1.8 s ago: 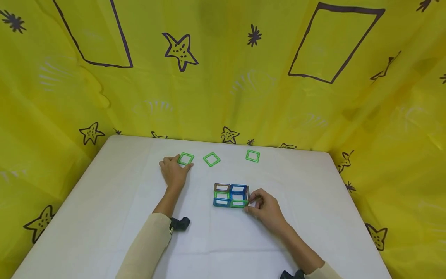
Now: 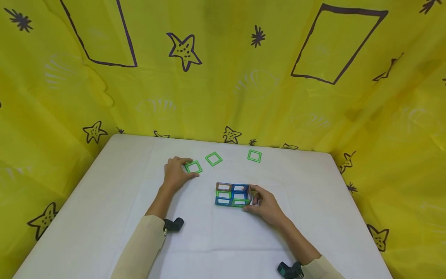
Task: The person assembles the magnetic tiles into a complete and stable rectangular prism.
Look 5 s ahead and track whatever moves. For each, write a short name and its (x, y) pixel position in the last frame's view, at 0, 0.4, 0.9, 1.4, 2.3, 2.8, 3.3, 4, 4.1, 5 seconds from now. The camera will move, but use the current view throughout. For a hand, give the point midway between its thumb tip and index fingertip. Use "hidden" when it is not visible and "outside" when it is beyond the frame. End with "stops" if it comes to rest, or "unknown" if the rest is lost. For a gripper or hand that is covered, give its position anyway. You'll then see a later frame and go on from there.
green square magnetic tile: (194, 167) (193, 167) (195, 168) (198, 173) (204, 182) (208, 187) (211, 189) (215, 192) stops
left hand: (198, 168) (197, 168) (199, 169) (202, 174) (208, 183) (212, 188) (215, 191) (218, 193) stops

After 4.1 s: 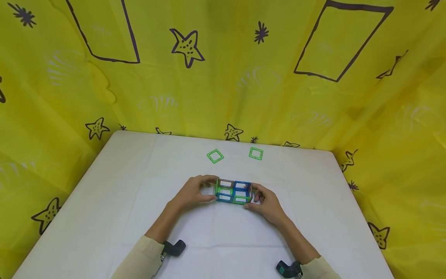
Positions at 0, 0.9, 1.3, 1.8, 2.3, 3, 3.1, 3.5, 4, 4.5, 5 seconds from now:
left hand: (220, 190) (220, 190) (221, 190) (215, 181) (211, 170) (213, 159) (213, 158) (214, 157) (217, 156) (218, 157) (218, 160)

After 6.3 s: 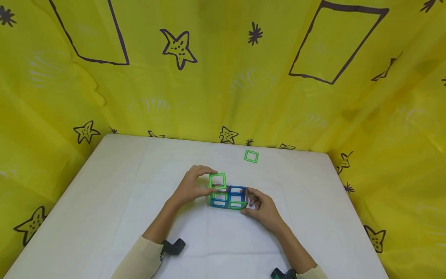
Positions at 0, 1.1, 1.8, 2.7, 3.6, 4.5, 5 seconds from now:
green square magnetic tile: (217, 181) (219, 192) stops
left hand: (220, 182) (223, 193) (225, 194) (216, 199) stops
right hand: (245, 201) (246, 201) (245, 201) (249, 200) (255, 182) (259, 167) (261, 160)

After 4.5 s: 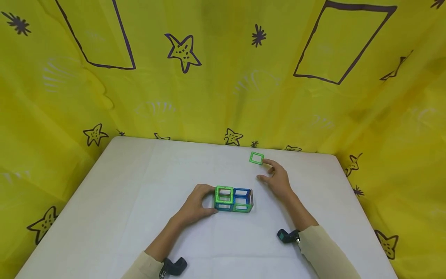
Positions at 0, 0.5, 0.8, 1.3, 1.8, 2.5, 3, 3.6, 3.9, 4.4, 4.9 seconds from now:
green square magnetic tile: (256, 158) (256, 158) (256, 158) (255, 159) (255, 161) (256, 163) (254, 168) (254, 174) (253, 177) (252, 186) (250, 191)
right hand: (264, 168) (266, 162) (265, 159) (263, 160) (263, 161) (263, 164) (262, 168) (262, 175) (261, 179) (259, 188) (257, 192)

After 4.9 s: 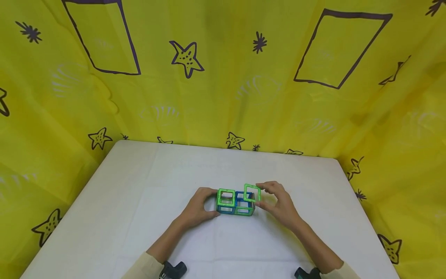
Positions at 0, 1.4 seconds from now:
green square magnetic tile: (252, 193) (245, 200)
right hand: (259, 195) (251, 200)

